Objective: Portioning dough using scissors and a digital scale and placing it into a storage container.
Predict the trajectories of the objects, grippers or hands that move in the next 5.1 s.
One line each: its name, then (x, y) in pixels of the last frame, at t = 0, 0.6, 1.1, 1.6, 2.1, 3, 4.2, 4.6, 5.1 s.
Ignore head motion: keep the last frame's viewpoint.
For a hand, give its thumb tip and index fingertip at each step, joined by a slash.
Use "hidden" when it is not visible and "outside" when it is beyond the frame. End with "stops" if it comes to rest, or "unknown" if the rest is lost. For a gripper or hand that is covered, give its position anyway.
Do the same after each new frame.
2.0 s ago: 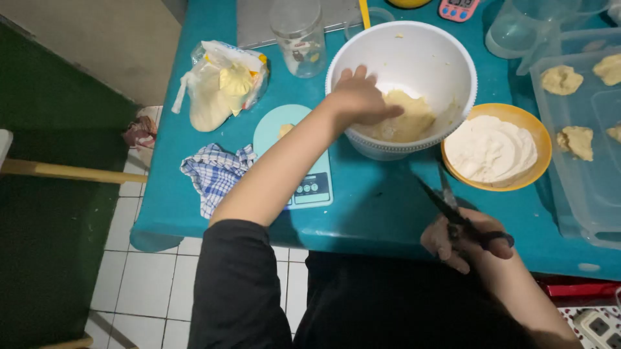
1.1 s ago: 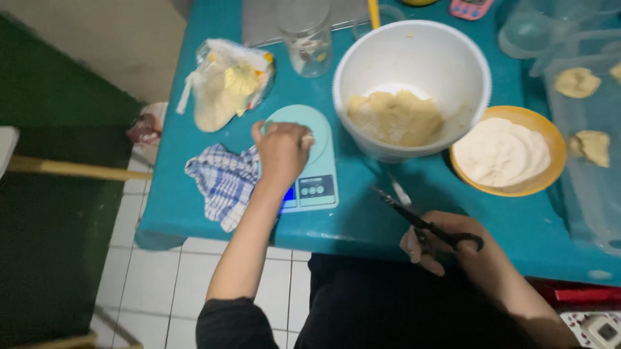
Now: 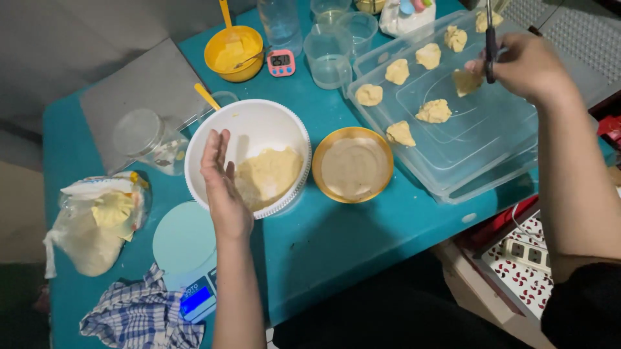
black-handled scissors: (490, 41) (492, 60) hidden hidden hidden (297, 129) (261, 137) (276, 124) (212, 214)
small piece of dough: (467, 81) (469, 86) (452, 90) (452, 90) (452, 90) hidden hidden hidden hidden
small piece of dough: hidden hidden hidden hidden hidden hidden (145, 143) (178, 224) (180, 239)
left hand: (202, 167)/(213, 133) (209, 161)/(221, 135) (219, 186)/(227, 126) (248, 155)/(298, 110) (154, 137)/(228, 90) (252, 182)/(250, 158) (166, 155)/(32, 105) (171, 216)/(172, 208) (159, 237)/(148, 219)
right hand: (477, 69)/(489, 58) (491, 82)/(502, 68) outside outside (221, 40)/(210, 28) (333, 134)/(308, 105) (294, 144)/(274, 123) (318, 131)/(298, 103) (247, 225)/(240, 233)

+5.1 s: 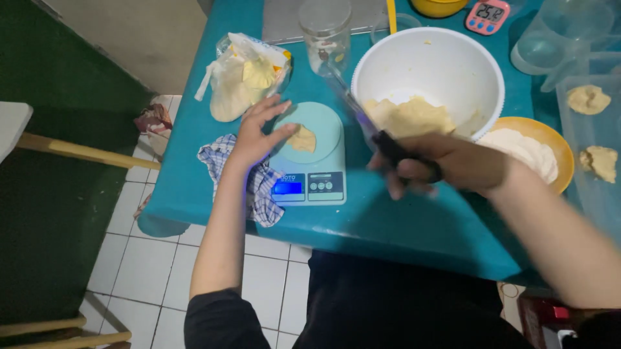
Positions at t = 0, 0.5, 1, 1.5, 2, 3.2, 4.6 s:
black-handled scissors: (375, 134) (321, 169) (320, 154) (342, 185) (356, 171) (339, 158) (338, 179)
small piece of dough: (302, 140) (302, 140) (319, 130) stops
left hand: (290, 127)/(288, 106) (298, 135)/(296, 130) (294, 110)/(292, 110) (433, 119)/(417, 88) (324, 100)/(321, 89) (313, 64)/(313, 75) (444, 106)/(435, 64)
right hand: (406, 163)/(381, 166) (352, 152)/(313, 196) (341, 149)/(324, 175) (361, 178)/(337, 207) (393, 166)/(351, 200) (381, 150)/(330, 190) (347, 181)/(326, 198)

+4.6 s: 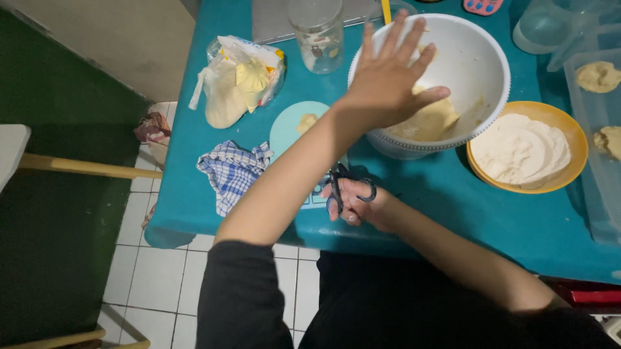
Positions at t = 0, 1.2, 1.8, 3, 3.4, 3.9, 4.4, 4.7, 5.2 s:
black-handled scissors: (337, 176) (325, 153) (338, 165) (347, 165) (328, 151) (337, 162) (357, 170) (351, 165) (339, 164)
left hand: (439, 92)/(426, 49) (297, 111)/(294, 118) (370, 86)/(371, 72) (304, 117)/(302, 108) (297, 116)/(294, 115) (350, 88)/(348, 80) (420, 83)/(409, 68) (309, 96)/(306, 91) (295, 124)/(289, 122)
right hand: (346, 178)/(326, 197) (361, 140)/(318, 185) (370, 155)/(332, 196) (381, 161)/(345, 196) (366, 138)/(322, 181) (369, 150)/(332, 192) (388, 164)/(352, 198) (386, 163)/(350, 197) (370, 152)/(336, 193)

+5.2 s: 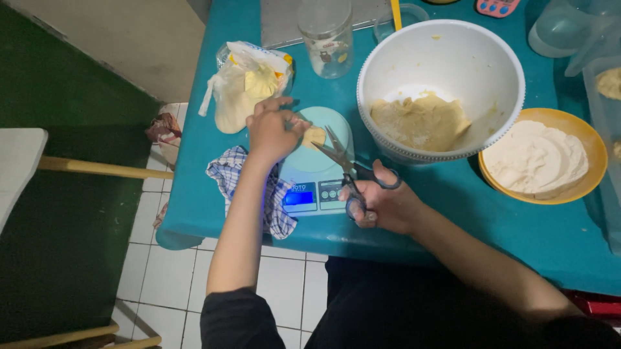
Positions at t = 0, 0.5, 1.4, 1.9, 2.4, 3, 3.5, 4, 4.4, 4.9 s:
black-handled scissors: (349, 169) (335, 159) (388, 188) (386, 212) (562, 185) outside outside outside outside (482, 105)
small piece of dough: (313, 138) (316, 139) (315, 139) (315, 139) (515, 196) outside outside outside hidden hidden
left hand: (306, 128)/(299, 125) (301, 115)/(304, 123) (373, 96)/(367, 66) (320, 140)/(317, 134) (502, 198)/(509, 151) (463, 111)/(449, 66) (463, 114)/(451, 73) (417, 82)/(415, 62) (384, 145)/(383, 117) (377, 127)/(389, 106)
right hand: (381, 157)/(346, 198) (362, 157)/(339, 185) (424, 194)/(387, 215) (413, 244)/(382, 243) (526, 195)/(548, 169) outside outside outside outside (533, 122)/(510, 74)

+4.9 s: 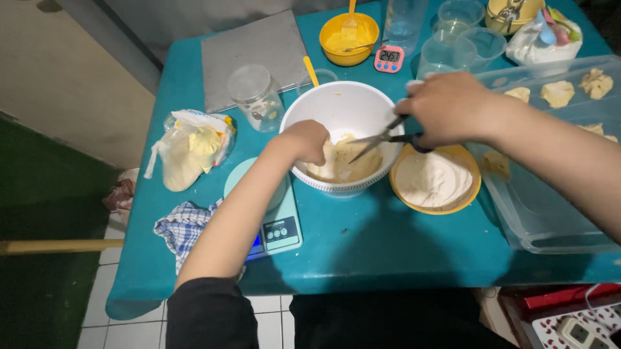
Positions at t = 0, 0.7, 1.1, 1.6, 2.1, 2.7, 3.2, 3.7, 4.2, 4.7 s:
black-handled scissors: (386, 138) (355, 139) (363, 127) (379, 131) (281, 213) (247, 193) (284, 221) (302, 218) (302, 211) (294, 224)
small piece of dough: hidden (319, 128) (298, 103) (248, 183) (247, 182) (251, 180) (242, 187) (242, 187) (242, 187) (247, 185)
left hand: (315, 164)/(323, 146) (312, 134)/(311, 120) (296, 118)/(282, 44) (232, 164)/(232, 148) (233, 191)/(233, 172) (232, 180)/(229, 176) (329, 139)/(330, 133) (337, 136)/(342, 130) (239, 167)/(233, 146) (242, 194)/(236, 179)
right hand: (424, 147)/(401, 113) (390, 152)/(371, 120) (397, 147)/(383, 119) (415, 160)/(397, 129) (301, 209)/(284, 247) (272, 181)/(246, 223) (292, 212)/(281, 242) (314, 215)/(300, 244) (326, 207)/(306, 240) (309, 231)/(300, 251)

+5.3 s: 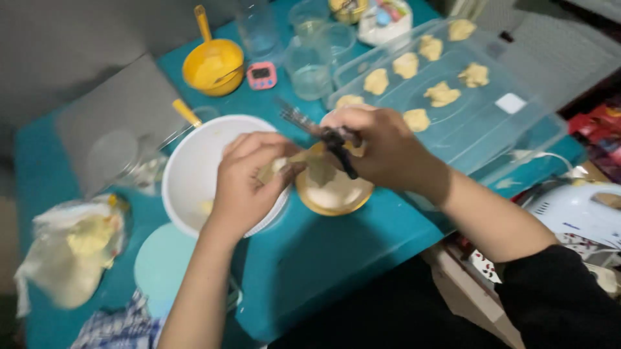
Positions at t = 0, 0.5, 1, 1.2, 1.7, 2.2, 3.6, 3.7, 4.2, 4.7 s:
black-handled scissors: (328, 139) (450, 59) (533, 23) (514, 38) (536, 19) (443, 89) (272, 147) (262, 160) (254, 156) (266, 132)
small piece of dough: (309, 160) (414, 81) (497, 55) (493, 60) (484, 66) hidden hidden hidden hidden hidden
small piece of dough: hidden hidden hidden hidden hidden hidden (232, 176) (232, 175) (202, 169) (120, 238)
left hand: (296, 169)/(290, 157) (320, 150)/(288, 81) (273, 146)/(252, 114) (274, 148)/(253, 114) (260, 139)/(241, 112) (269, 193)/(251, 160) (232, 182)/(233, 174) (230, 179)/(231, 172) (195, 169)/(186, 160) (119, 225)/(95, 206)
right hand: (326, 158)/(319, 136) (432, 76)/(441, 54) (513, 49)/(526, 34) (509, 65)/(535, 39) (519, 43)/(523, 41) (435, 127)/(427, 105) (313, 156)/(279, 119) (298, 167)/(267, 128) (293, 166)/(272, 133) (305, 153)/(291, 123)

